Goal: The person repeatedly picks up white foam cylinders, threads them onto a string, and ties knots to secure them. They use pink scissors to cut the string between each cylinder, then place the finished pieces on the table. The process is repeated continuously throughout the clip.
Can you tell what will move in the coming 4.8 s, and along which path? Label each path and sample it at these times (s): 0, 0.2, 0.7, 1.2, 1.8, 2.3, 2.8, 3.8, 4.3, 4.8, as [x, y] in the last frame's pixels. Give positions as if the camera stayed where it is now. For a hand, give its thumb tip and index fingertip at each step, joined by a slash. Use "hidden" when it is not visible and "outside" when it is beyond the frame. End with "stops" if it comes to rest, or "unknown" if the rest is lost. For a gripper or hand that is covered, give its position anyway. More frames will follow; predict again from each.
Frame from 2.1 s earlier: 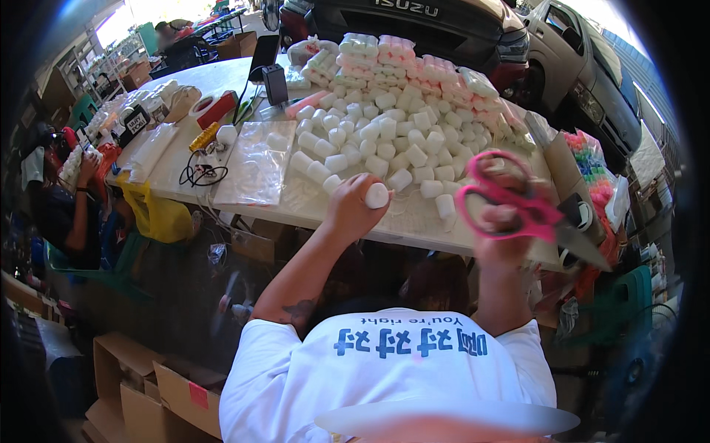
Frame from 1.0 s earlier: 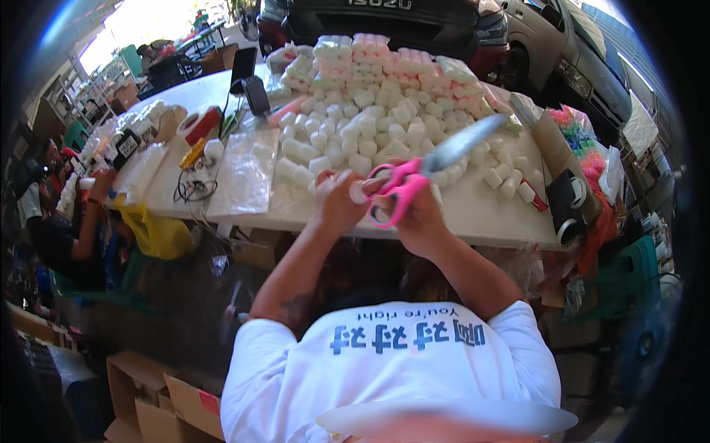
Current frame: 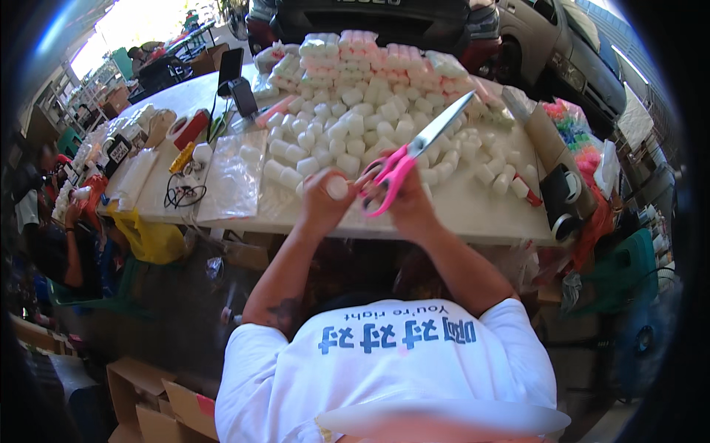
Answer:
pink-handled scissors: [410, 154] [379, 218] [351, 231] [500, 207] [491, 198] stops
string of white foam cylinders: [337, 187] [298, 173] [292, 174] [311, 191] [306, 189] [319, 189] [334, 190] [345, 192] [349, 185] [349, 184]
left hand: [352, 178]/[342, 180] [278, 154]/[297, 147] [267, 160]/[289, 144] [349, 93]/[327, 77] [289, 192]/[302, 169] [310, 193]/[305, 159] [290, 183]/[284, 149] [357, 214]/[368, 190] [398, 213]/[395, 210] [405, 217]/[411, 201]
right hand: [374, 187]/[386, 153] [379, 244]/[364, 229] [352, 246]/[343, 250] [509, 217]/[511, 201] [317, 203]/[312, 195] [392, 203]/[381, 204] [409, 193]/[402, 188] [415, 215]/[410, 209] [409, 219]/[407, 215] [417, 212]/[416, 207]

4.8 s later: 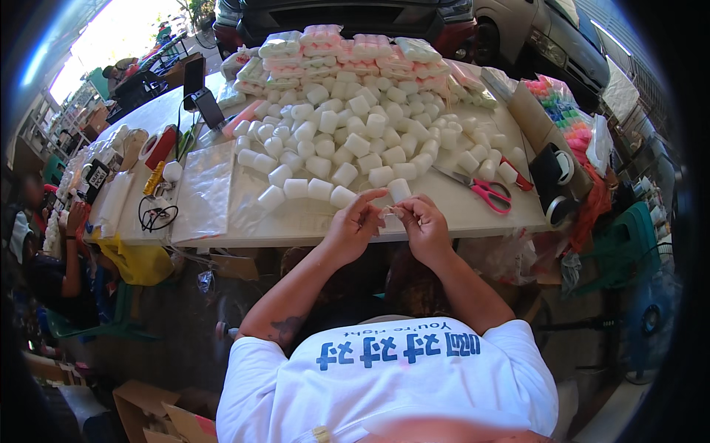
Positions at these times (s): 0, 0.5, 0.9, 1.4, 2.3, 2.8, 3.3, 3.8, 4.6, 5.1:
string of white foam cylinders: [319, 189] [320, 190] [318, 190] [319, 189] [319, 191] [319, 188] [319, 187] [320, 190] [338, 178] [348, 193]
left hand: [383, 219]/[389, 201] [379, 217]/[376, 214] [365, 212]/[363, 210] [360, 209]/[360, 210] [364, 213]/[355, 216] [360, 207]/[350, 213] [362, 210]/[352, 214] [335, 208]/[355, 184] [354, 188]/[339, 160] [367, 200]/[358, 181]
right hand: [396, 212]/[395, 207] [396, 211]/[395, 208] [376, 225]/[369, 226] [367, 219]/[364, 219] [371, 224]/[365, 222] [375, 218]/[377, 212] [368, 220]/[368, 209] [400, 219]/[396, 203] [349, 194]/[341, 175] [495, 212]/[491, 192]

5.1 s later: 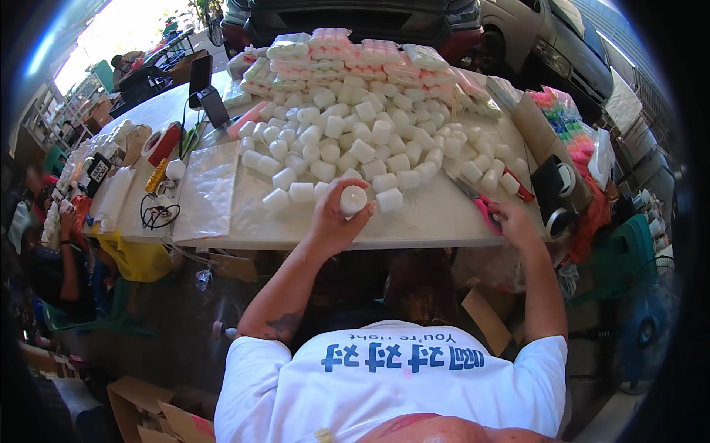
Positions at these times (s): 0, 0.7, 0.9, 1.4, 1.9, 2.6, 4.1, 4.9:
pink-handled scissors: [480, 203] [484, 228] [522, 201] [501, 202] [497, 214] [379, 266] [478, 206] [478, 206]
string of white foam cylinders: [353, 199] [355, 208] [361, 207] [355, 211] [356, 211] [301, 185] [327, 205] [362, 216]
left hand: [371, 207]/[363, 188] [376, 211]/[364, 195] [381, 212]/[368, 197] [371, 210]/[357, 199] [372, 207]/[359, 198] [288, 163]/[307, 150] [322, 210]/[335, 185] [365, 226]/[370, 199]
right hand: [496, 222]/[492, 202] [482, 247]/[478, 220] [491, 229]/[499, 187] [466, 206]/[486, 161] [422, 221]/[434, 187] [384, 291]/[367, 273] [346, 226]/[341, 220] [384, 216]/[381, 210]

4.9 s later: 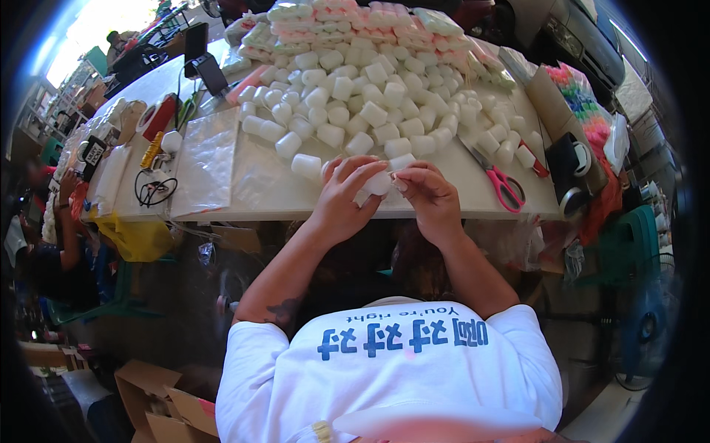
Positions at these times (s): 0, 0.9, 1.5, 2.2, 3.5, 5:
pink-handled scissors: [495, 177] [495, 177] [495, 177] [495, 177] [496, 194] [407, 214]
string of white foam cylinders: [375, 183] [396, 178] [400, 183] [399, 173] [382, 178] [318, 147]
left hand: [377, 194]/[384, 165] [392, 189]/[407, 164] [401, 198]/[410, 167] [400, 195]/[418, 168] [396, 191]/[390, 162] [296, 123]/[316, 115]
right hand: [399, 184]/[397, 177] [420, 186]/[418, 186] [420, 196]/[421, 188] [423, 195]/[423, 189] [507, 221]/[508, 196] [411, 244]/[386, 230]

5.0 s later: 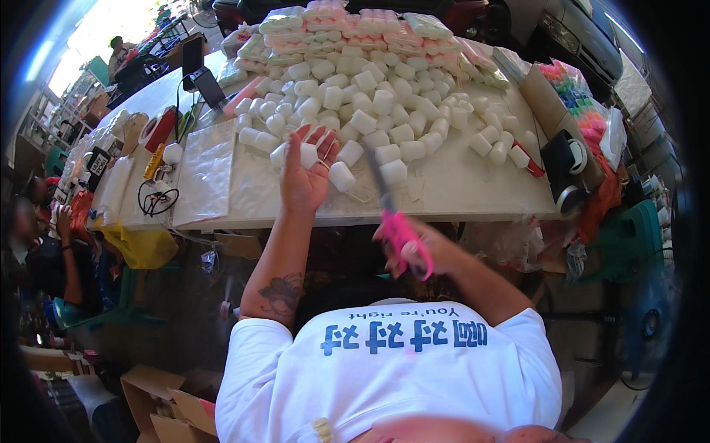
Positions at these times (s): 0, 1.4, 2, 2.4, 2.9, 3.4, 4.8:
pink-handled scissors: [394, 219] [497, 171] stops
string of white foam cylinders: [309, 156] [330, 175] [338, 171] [341, 172] [338, 173] [393, 183] [351, 180]
left hand: [287, 135]/[307, 125] [310, 189]/[334, 159] [329, 186]/[329, 165] [328, 185]/[327, 159] [331, 184]/[327, 161] [375, 199]/[376, 178] [356, 198]/[359, 171]
right hand: [398, 249]/[376, 235] [386, 205]/[386, 176] [353, 197]/[342, 186] [374, 197]/[358, 186] [362, 187]/[355, 181] [420, 173]/[416, 173] [379, 189]/[379, 192]

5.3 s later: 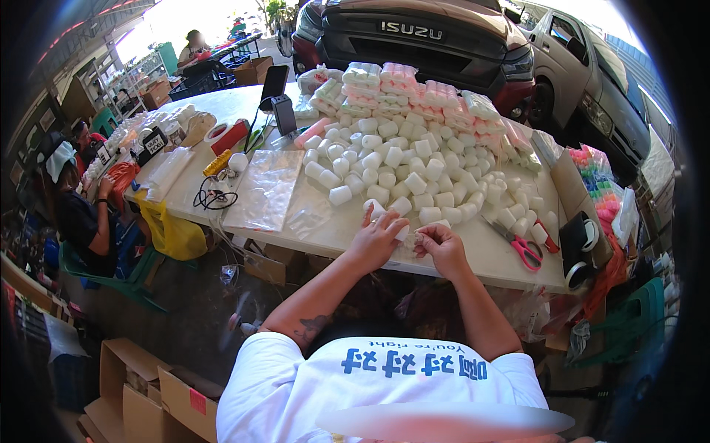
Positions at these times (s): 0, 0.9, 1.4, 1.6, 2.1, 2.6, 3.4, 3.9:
left hand: [397, 243]/[405, 223] [413, 244]/[413, 221] [413, 246]/[413, 221] [414, 245]/[413, 222] [413, 246]/[412, 221] [409, 239]/[401, 214] [410, 239]/[415, 216] [416, 235]/[409, 208]
right hand: [420, 236]/[418, 235] [426, 240]/[424, 236] [427, 240]/[425, 238] [427, 240]/[426, 236] [424, 241]/[426, 241] [420, 236]/[422, 232] [422, 236]/[423, 233] [422, 226]/[420, 219]

